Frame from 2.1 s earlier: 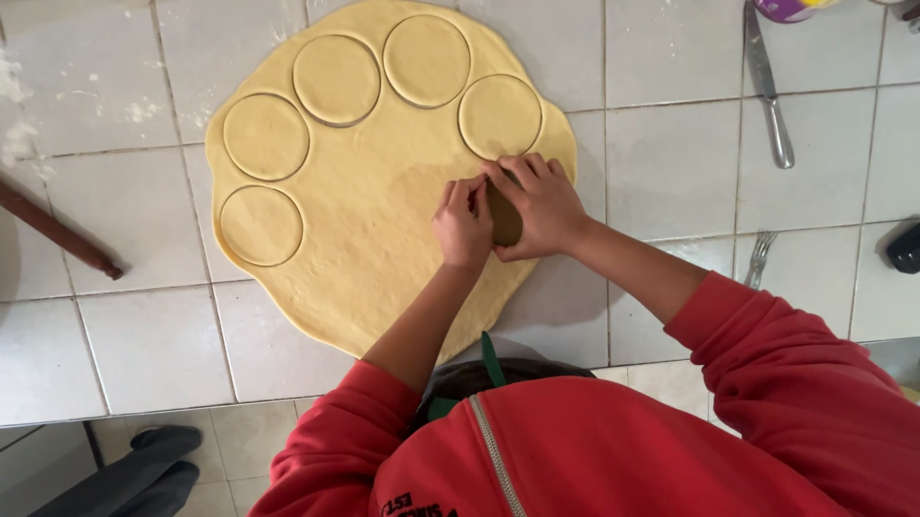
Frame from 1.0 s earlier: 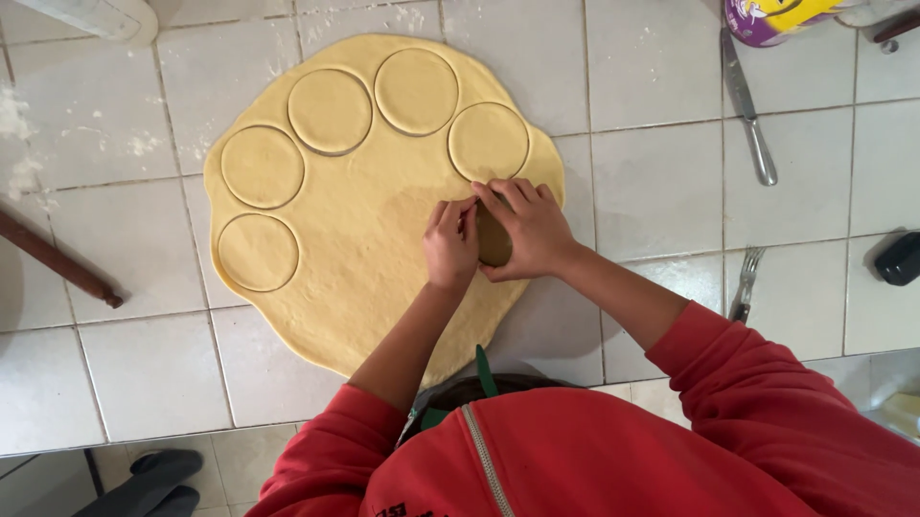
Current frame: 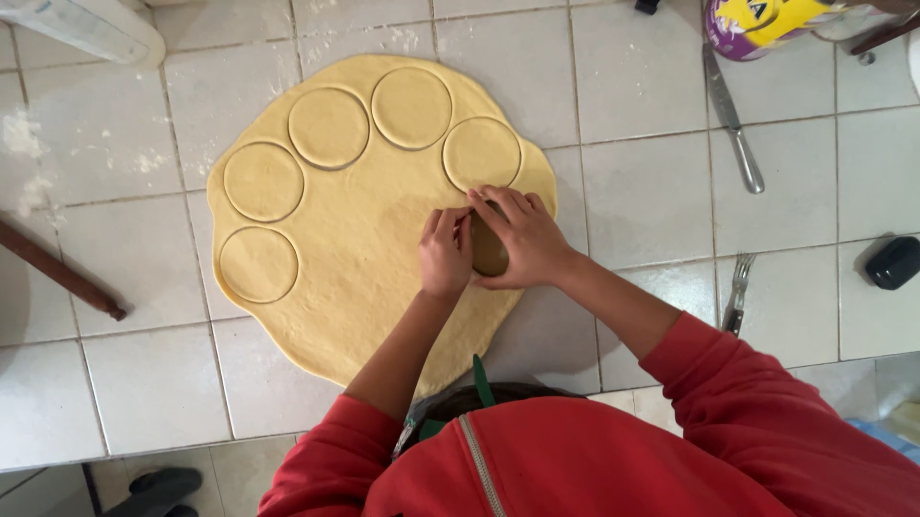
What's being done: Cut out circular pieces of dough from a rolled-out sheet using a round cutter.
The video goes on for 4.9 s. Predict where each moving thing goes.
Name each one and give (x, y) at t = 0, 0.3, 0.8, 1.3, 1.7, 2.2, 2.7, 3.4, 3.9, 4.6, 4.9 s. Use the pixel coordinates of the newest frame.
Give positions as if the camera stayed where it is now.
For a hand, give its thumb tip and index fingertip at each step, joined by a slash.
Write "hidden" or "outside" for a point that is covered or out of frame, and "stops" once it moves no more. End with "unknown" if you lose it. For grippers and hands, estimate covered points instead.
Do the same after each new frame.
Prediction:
round metal dough cutter: (489, 244) (492, 232) (495, 235) (465, 304) (470, 307) (468, 299) (469, 302) (462, 305) (451, 305) stops
left hand: (466, 217)/(467, 210) (499, 247)/(472, 195) (503, 273)/(470, 194) (478, 358)/(444, 260) (479, 359)/(439, 266) (473, 345)/(434, 265) (473, 346)/(434, 268) (487, 321)/(483, 254) (426, 298)/(425, 286) (432, 303)/(430, 297) (430, 293)/(429, 289)
right hand: (479, 282)/(473, 191) (493, 276)/(499, 178) (493, 275)/(508, 178) (467, 347)/(475, 252) (476, 350)/(477, 256) (486, 341)/(487, 255) (488, 343)/(480, 261) (430, 329)/(447, 244) (446, 347)/(417, 271) (454, 347)/(413, 286) (448, 342)/(416, 277)

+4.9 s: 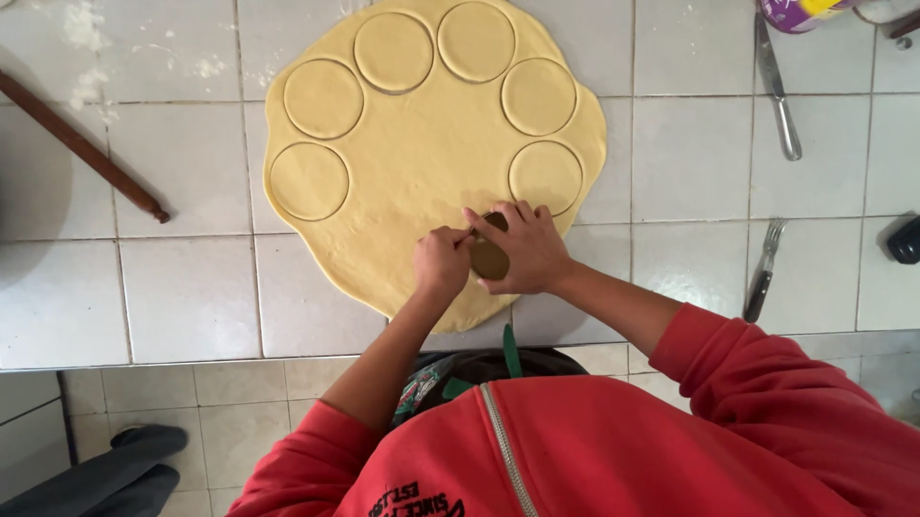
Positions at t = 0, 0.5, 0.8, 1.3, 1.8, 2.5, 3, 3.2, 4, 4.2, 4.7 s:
round metal dough cutter: (492, 247) (494, 245) (493, 242) (490, 241) (489, 238) (491, 240) (504, 226) (506, 235) (494, 233) (440, 266) (439, 264)
left hand: (470, 237)/(468, 234) (469, 239)/(467, 235) (473, 238)/(471, 234) (469, 234)/(468, 231) (465, 231)/(463, 230) (466, 237)/(465, 237) (474, 249)/(453, 212) (501, 287)/(472, 209) (487, 285)/(456, 200) (438, 310)/(410, 234) (431, 307)/(410, 231)
right hand: (486, 283)/(465, 213) (492, 279)/(461, 216) (490, 276)/(463, 210) (488, 276)/(461, 209) (490, 275)/(455, 208) (495, 274)/(452, 213) (507, 282)/(506, 180) (510, 282)/(518, 185) (495, 288)/(504, 184) (452, 315)/(460, 215) (445, 311)/(457, 220)

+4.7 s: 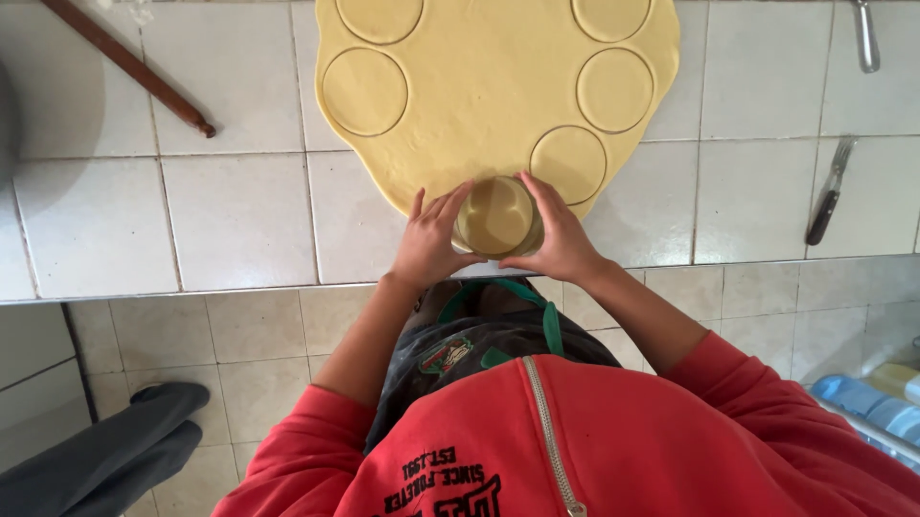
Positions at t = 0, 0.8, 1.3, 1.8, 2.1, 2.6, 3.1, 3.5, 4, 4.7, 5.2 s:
round metal dough cutter: (497, 217) (475, 214) (471, 223) (475, 228) (475, 226) (478, 222) (476, 218) (473, 215) (484, 218) (413, 174) (408, 172)
left hand: (485, 262)/(469, 181) (463, 170)/(458, 176) (475, 183)/(468, 187) (467, 188)/(462, 195) (470, 182)/(466, 189) (466, 181)/(466, 189) (462, 176)/(464, 184) (460, 167)/(459, 172) (476, 272)/(449, 183) (426, 223)/(376, 148) (352, 168)/(328, 129)
right hand: (501, 266)/(522, 170) (453, 252)/(481, 166) (455, 261)/(479, 184) (461, 264)/(478, 182) (461, 263)/(481, 183) (467, 262)/(478, 180) (467, 256)/(477, 174) (456, 253)/(491, 165) (482, 263)/(507, 167) (416, 222)/(425, 113) (442, 172)/(468, 99)

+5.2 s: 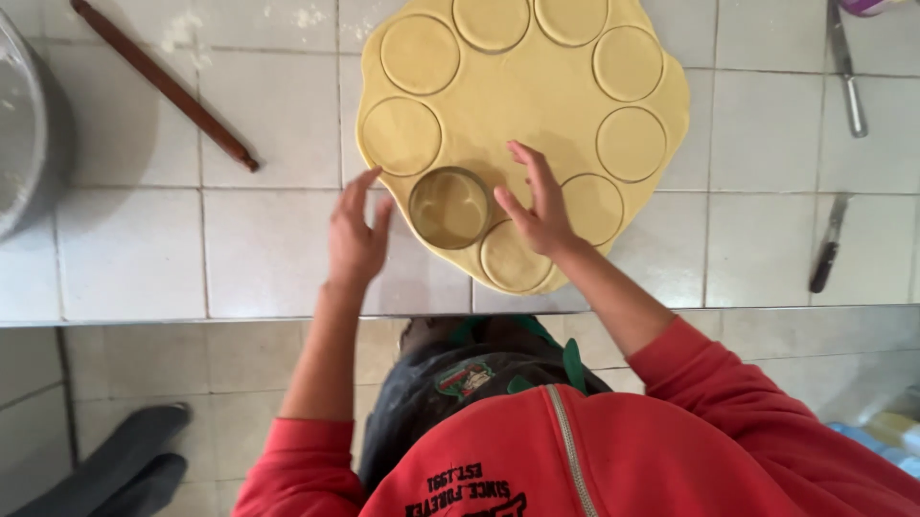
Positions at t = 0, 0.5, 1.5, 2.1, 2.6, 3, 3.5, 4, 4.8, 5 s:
round metal dough cutter: (450, 207) (430, 198) (427, 202) (424, 200) (499, 159) (507, 174) (515, 176) stops
left hand: (399, 202)/(380, 166) (434, 154)/(425, 161) (424, 150)/(420, 159) (422, 149)/(415, 155) (388, 186)/(380, 184) (436, 205)/(428, 195) (481, 159)/(481, 140) (485, 150)/(490, 140) (494, 130)/(486, 141) (497, 136)/(489, 143)
right hand: (483, 207)/(508, 141) (412, 235)/(441, 153) (408, 237)/(431, 159) (408, 237)/(432, 156) (480, 200)/(512, 105) (488, 220)/(507, 123) (567, 132)/(566, 117) (534, 148)/(531, 139) (531, 130)/(531, 134) (532, 135)/(532, 140)

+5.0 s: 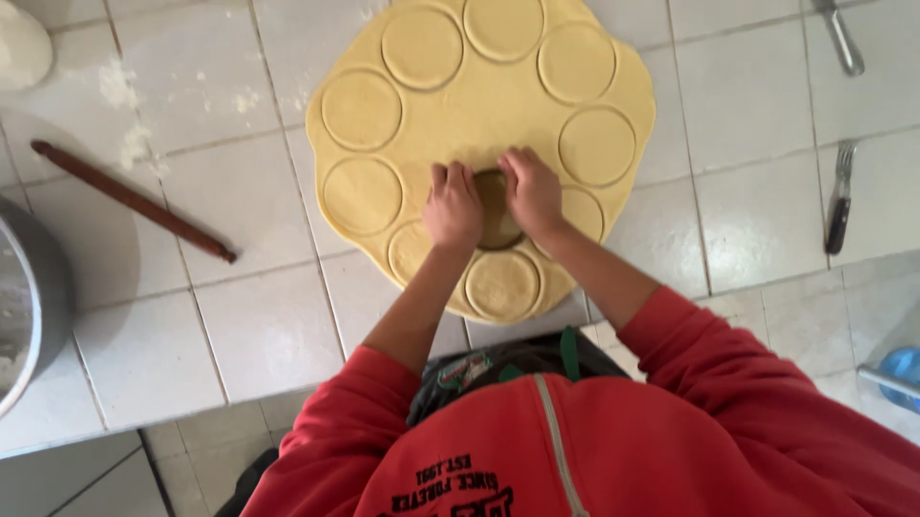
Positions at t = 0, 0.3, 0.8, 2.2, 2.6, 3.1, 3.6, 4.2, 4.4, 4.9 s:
round metal dough cutter: (492, 210) (492, 215) (476, 217) (483, 223) (489, 227) (496, 220) (431, 154) stops
left hand: (469, 169)/(464, 176) (471, 174)/(466, 176) (452, 176)/(447, 180) (441, 183)/(437, 187) (421, 205)/(407, 202) (500, 262)/(456, 194) (442, 202)/(385, 134) (432, 209)/(375, 135) (402, 168)/(368, 130) (401, 108)/(407, 104)
right hand: (502, 162)/(504, 166) (501, 166)/(505, 168) (468, 256)/(456, 182) (474, 262)/(453, 193) (487, 269)/(493, 165) (502, 264)/(511, 173) (444, 200)/(440, 97) (440, 209)/(438, 100) (459, 160)/(465, 86) (426, 108)/(422, 108)

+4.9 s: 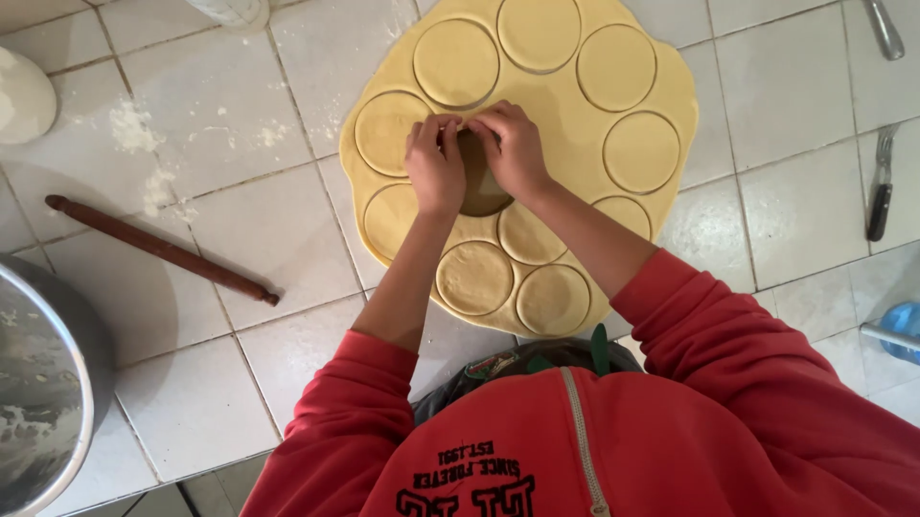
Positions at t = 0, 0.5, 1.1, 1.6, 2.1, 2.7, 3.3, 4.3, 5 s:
round metal dough cutter: (476, 172) (477, 179) (475, 182) (477, 182) (473, 179) (472, 176) (475, 177) (541, 121) (536, 118)
left hand: (451, 125)/(457, 121) (454, 129)/(460, 123) (452, 138)/(455, 130) (449, 139)/(453, 131) (444, 137)/(448, 130) (434, 140)/(420, 124) (481, 227)/(429, 165) (533, 173)/(494, 86) (474, 115)/(473, 91)
right hand: (477, 124)/(472, 124) (480, 128)/(476, 130) (477, 134)/(474, 133) (474, 134)/(471, 134) (471, 133)/(467, 131) (469, 148)/(476, 117) (488, 230)/(487, 128) (546, 171)/(580, 60) (523, 170)/(501, 90)

